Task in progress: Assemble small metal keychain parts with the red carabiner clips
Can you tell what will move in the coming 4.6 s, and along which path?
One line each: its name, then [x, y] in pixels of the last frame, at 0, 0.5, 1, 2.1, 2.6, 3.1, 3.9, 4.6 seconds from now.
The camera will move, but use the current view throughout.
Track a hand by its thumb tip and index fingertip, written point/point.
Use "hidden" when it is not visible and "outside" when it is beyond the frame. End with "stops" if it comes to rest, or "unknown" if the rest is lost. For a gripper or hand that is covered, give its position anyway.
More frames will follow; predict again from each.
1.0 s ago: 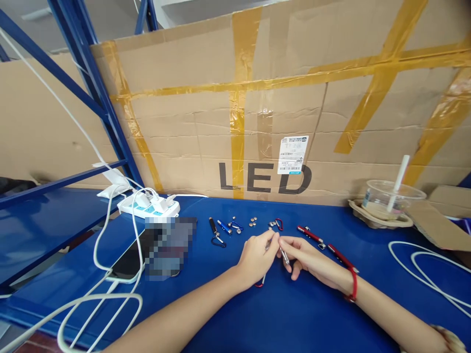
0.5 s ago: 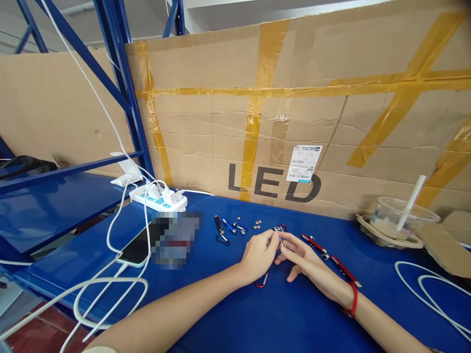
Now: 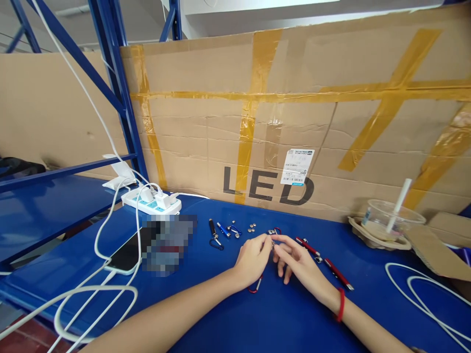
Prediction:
silver mini flashlight keychain with silver carabiner: [274, 245] [275, 249] [277, 256] [283, 246] [279, 249] [278, 247] [283, 249] [287, 248]
left hand: [270, 237]/[272, 252] [275, 238]/[274, 254] [277, 239]/[272, 256] [278, 248]/[283, 238] [274, 246]/[281, 241] [274, 244]/[282, 239] [279, 246]/[285, 246] [280, 247]/[288, 242]
right hand: [275, 248]/[267, 235] [279, 250]/[273, 247] [277, 252]/[272, 248] [286, 240]/[280, 234] [280, 243]/[275, 237] [279, 243]/[275, 236] [286, 243]/[279, 232] [289, 241]/[283, 239]

